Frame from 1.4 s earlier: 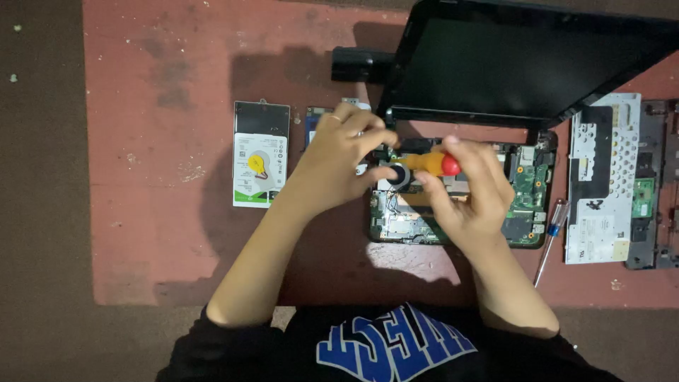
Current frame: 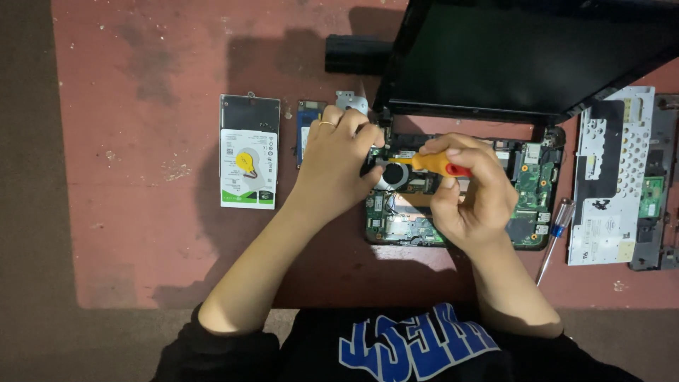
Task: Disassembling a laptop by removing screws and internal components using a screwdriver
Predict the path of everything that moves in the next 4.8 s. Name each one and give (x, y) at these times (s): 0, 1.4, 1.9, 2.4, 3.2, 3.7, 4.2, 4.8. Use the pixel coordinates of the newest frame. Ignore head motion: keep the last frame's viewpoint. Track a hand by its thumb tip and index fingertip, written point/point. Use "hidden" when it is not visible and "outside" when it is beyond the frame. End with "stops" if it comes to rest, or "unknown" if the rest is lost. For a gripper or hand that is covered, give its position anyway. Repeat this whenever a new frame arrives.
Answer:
yellow screwdriver with red cap: (426, 162) (410, 170) (421, 164) (435, 152) (425, 160) (433, 164) stops
right hand: (446, 171)/(447, 158) (411, 191)/(416, 178) (442, 176)/(453, 147) (441, 162)/(457, 131) (437, 172)/(436, 146) (465, 175)/(456, 165) (461, 175)/(455, 164) (458, 175)/(449, 163)

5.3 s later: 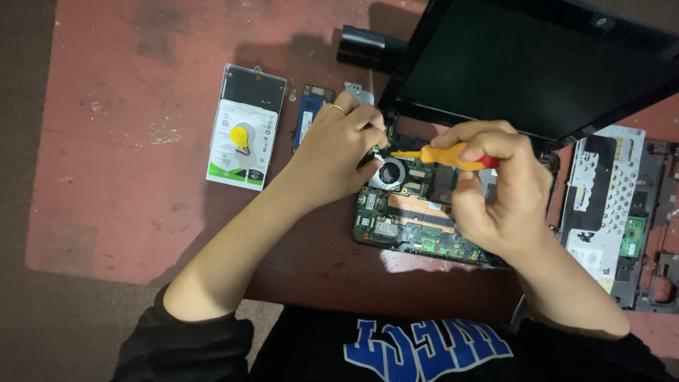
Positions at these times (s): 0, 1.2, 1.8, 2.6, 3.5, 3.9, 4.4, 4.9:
yellow screwdriver with red cap: (441, 156) (507, 195) (484, 199) (441, 197) (448, 199) (441, 200) stops
left hand: (376, 161)/(381, 145) (298, 166)/(290, 171) (394, 194)/(401, 190) (404, 221)/(411, 211) (431, 203)/(428, 186) (444, 219)/(445, 136) (428, 208)/(432, 197) (427, 212)/(438, 194)
right hand: (471, 170)/(466, 156) (522, 203)/(570, 174) (498, 216)/(540, 198) (438, 203)/(470, 188) (467, 203)/(436, 178) (455, 204)/(434, 181) (453, 211)/(439, 176) (453, 210)/(430, 185)

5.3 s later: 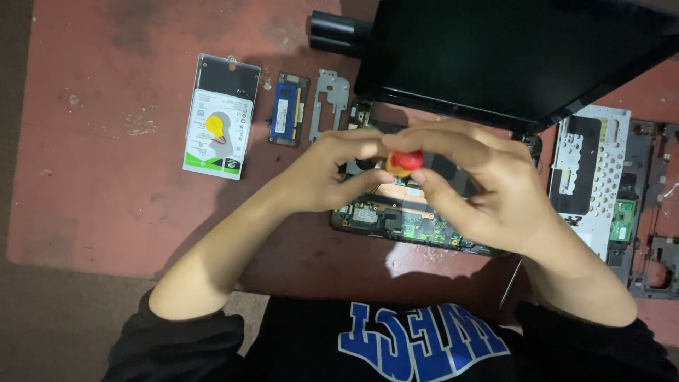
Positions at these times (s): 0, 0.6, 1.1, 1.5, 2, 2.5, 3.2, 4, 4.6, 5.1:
yellow screwdriver with red cap: (400, 163) (397, 165) (397, 167) (399, 165) (397, 176) (400, 167) (409, 164) (424, 175) (433, 172) (513, 163)
left hand: (393, 179)/(407, 162) (403, 180)/(397, 163) (398, 183)/(395, 158) (401, 184)/(404, 161) (398, 182)/(395, 163) (403, 178)/(395, 156) (401, 180)/(407, 161) (375, 191)/(377, 162) (374, 188)/(377, 162) (285, 159)/(296, 161)
right hand: (417, 171)/(402, 138) (388, 194)/(388, 147) (392, 191)/(390, 149) (394, 183)/(392, 147) (393, 195)/(391, 161) (413, 176)/(395, 148) (414, 174)/(405, 145) (450, 174)/(445, 185) (458, 169)/(457, 185) (542, 169)/(540, 141)

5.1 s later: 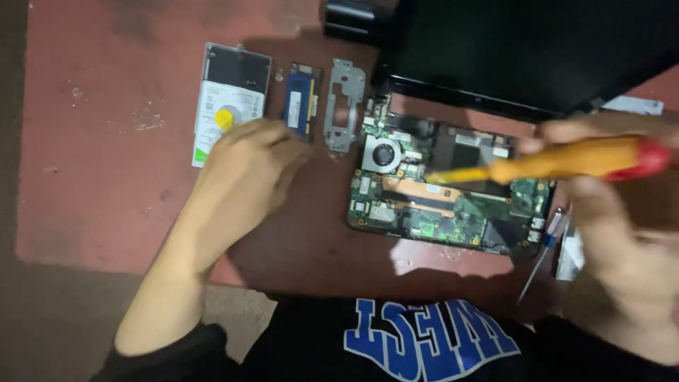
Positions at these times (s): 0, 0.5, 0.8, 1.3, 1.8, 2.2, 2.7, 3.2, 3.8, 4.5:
yellow screwdriver with red cap: (552, 164) (578, 227) (586, 246) (551, 223) stops
small silver and black cooling fan: (382, 155) (382, 155) (382, 155) (382, 155) (382, 156) (379, 161) (381, 157) (378, 159) (364, 171) (317, 184)
left hand: (298, 156)/(309, 158) (282, 165)/(281, 166) (282, 169)/(284, 165) (366, 170)/(371, 141) (349, 164)/(371, 129) (359, 164)/(369, 145) (363, 183)/(360, 133) (364, 185)/(358, 129) (350, 176)/(349, 145) (316, 204)/(311, 187)

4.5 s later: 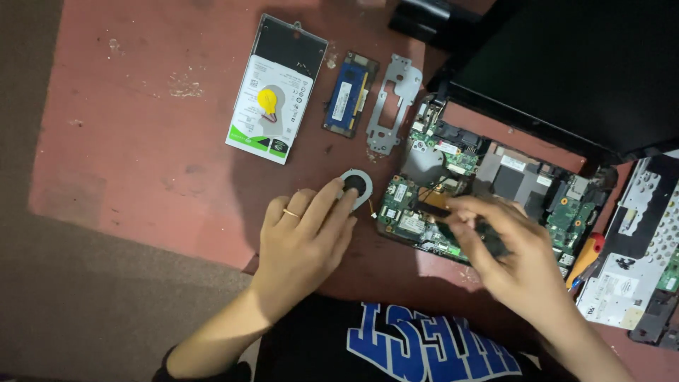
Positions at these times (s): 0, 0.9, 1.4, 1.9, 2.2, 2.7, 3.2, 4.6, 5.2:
small silver and black cooling fan: (354, 187) (345, 160) stops
small green circuit board with white label: (398, 193) (398, 193) (398, 193) (402, 194) (401, 193) (402, 195) (402, 195) (377, 204) (377, 190)
left hand: (351, 208)/(350, 190) (353, 181)/(344, 170) (402, 207)/(398, 211) (404, 209)/(388, 213) (406, 201)/(392, 209) (395, 195)/(383, 196) (394, 194)/(396, 188) (362, 235)/(382, 179) (361, 210)/(374, 168)
right hand: (457, 231)/(451, 206) (612, 260)/(611, 248) (530, 272)/(528, 255) (404, 227)/(410, 217) (402, 229)/(409, 216) (397, 223)/(407, 217) (435, 239)/(438, 227) (490, 240)/(485, 235) (489, 241)/(484, 236)

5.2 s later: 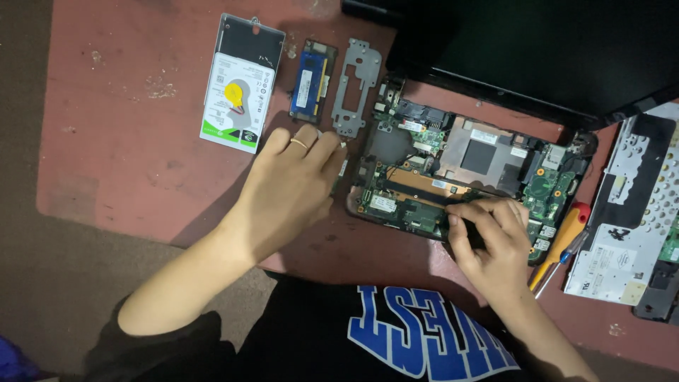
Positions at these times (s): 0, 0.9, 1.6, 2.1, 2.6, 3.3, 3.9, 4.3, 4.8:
left hand: (326, 192)/(332, 149) (331, 162)/(322, 171) (335, 179)/(340, 161) (368, 188)/(371, 163) (390, 202)/(378, 191) (392, 199)/(393, 184) (395, 178)/(392, 175) (396, 160)/(389, 164) (391, 176)/(388, 177)
right hand: (455, 215)/(451, 211) (452, 213)/(446, 210) (565, 243)/(562, 237) (538, 255)/(538, 246) (489, 240)/(484, 235) stops

